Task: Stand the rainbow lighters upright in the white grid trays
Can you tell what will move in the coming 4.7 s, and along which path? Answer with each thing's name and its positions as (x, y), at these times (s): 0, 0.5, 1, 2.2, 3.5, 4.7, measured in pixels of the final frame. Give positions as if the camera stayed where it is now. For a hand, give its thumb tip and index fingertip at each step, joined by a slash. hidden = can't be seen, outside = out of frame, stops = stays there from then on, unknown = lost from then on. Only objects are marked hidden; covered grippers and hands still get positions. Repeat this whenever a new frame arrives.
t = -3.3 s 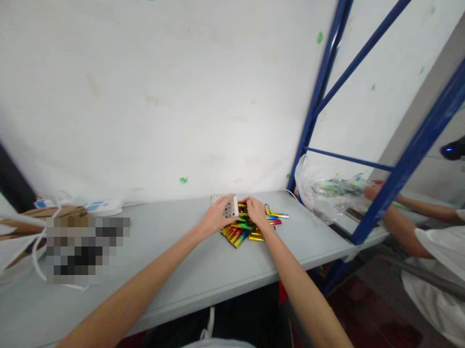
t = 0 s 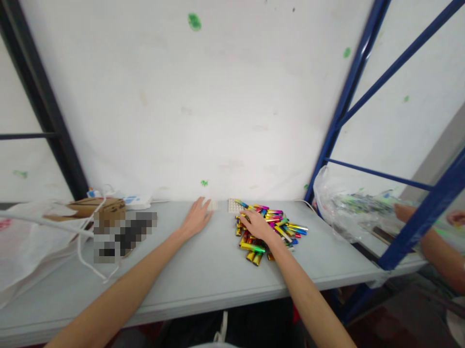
white grid tray: (235, 206) (235, 206) (228, 211) (232, 221) (226, 227) (223, 228)
blue and gold rainbow lighter: (242, 204) (242, 204) (247, 196) (298, 262) hidden (220, 215)
left hand: (212, 211)/(212, 201) (229, 217)/(231, 212) (227, 219)/(221, 218) (226, 233)/(230, 218) (222, 239)/(219, 224) (220, 239)/(218, 225)
right hand: (241, 216)/(239, 214) (247, 207)/(246, 204) (247, 198)/(247, 196) (287, 271)/(292, 265) unknown

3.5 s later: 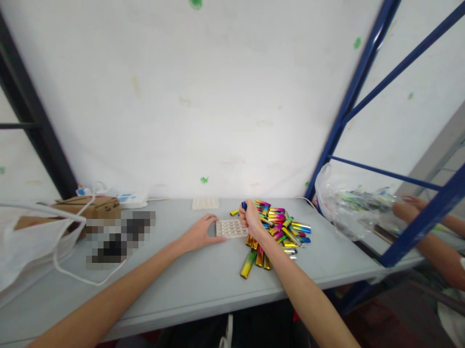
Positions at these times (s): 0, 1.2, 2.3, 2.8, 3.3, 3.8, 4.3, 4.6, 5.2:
silver and gold rainbow lighter: hidden hidden (258, 211) (253, 201) (240, 204) (243, 207) (246, 210) (247, 209) (235, 213)

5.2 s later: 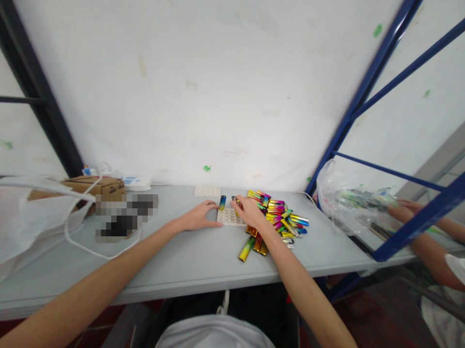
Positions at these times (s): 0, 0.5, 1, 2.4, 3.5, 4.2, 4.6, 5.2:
silver and gold rainbow lighter: (235, 202) (224, 207) stops
green and gold rainbow lighter: hidden hidden hidden (249, 194) (245, 198) (244, 196) (243, 195) (229, 204)
right hand: (231, 202)/(234, 207) (223, 207)/(225, 208) (220, 211)/(226, 212) (242, 196)/(244, 190) (246, 188)/(242, 202) unknown

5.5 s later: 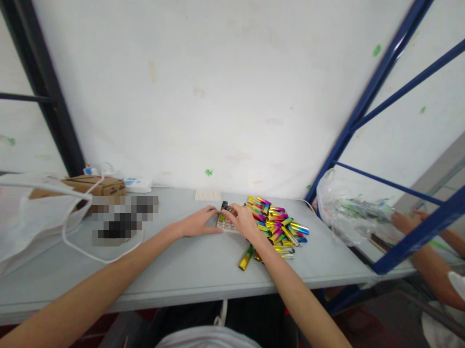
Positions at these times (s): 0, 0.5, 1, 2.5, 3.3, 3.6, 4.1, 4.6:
red and gold rainbow lighter: hidden hidden (254, 208) (253, 206) (238, 207) (229, 214) (223, 216) (221, 216)
right hand: (222, 212)/(226, 215) (221, 212)/(229, 219) (253, 213)/(253, 214) (247, 200)/(249, 211) (234, 205)/(237, 213) (228, 212)/(233, 218) (224, 216)/(234, 220) (247, 208)/(249, 208)

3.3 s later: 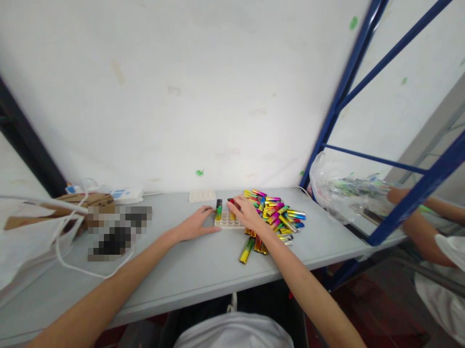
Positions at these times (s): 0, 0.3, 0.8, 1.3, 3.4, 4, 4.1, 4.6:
red and gold rainbow lighter: (232, 205) (224, 213) (219, 216) (217, 216) (217, 216) (217, 216) (217, 216) hidden
green and gold rainbow lighter: hidden hidden hidden (246, 198) (242, 199) (222, 213) (221, 217) (214, 218)
right hand: (228, 203)/(232, 210) (222, 211)/(229, 216) (220, 216)/(230, 218) (243, 203)/(245, 203) (240, 190)/(236, 202) (223, 212)/(223, 211) (221, 217)/(220, 215) (240, 201)/(240, 203)

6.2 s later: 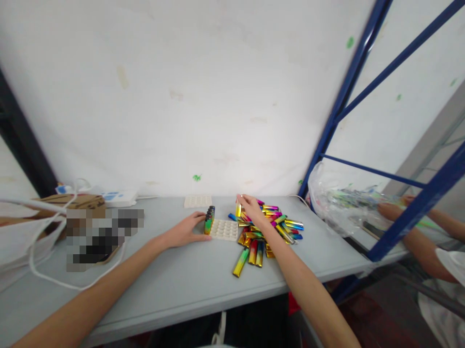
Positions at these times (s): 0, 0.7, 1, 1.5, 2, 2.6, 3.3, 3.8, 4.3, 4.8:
silver and gold rainbow lighter: (238, 208) (237, 205) (234, 205) (225, 209) (218, 218) stops
blue and gold rainbow lighter: (233, 217) (233, 217) (233, 217) hidden hidden hidden (235, 212) (237, 205) (239, 208) (234, 207)
right hand: (237, 196)/(238, 204) (232, 202)/(239, 213) (230, 203)/(238, 214) (224, 208)/(223, 212) (220, 213)/(224, 219) (218, 220)/(220, 220) (234, 215)/(232, 209) (238, 195)/(235, 208) (237, 198)/(241, 213) (235, 198)/(229, 210)

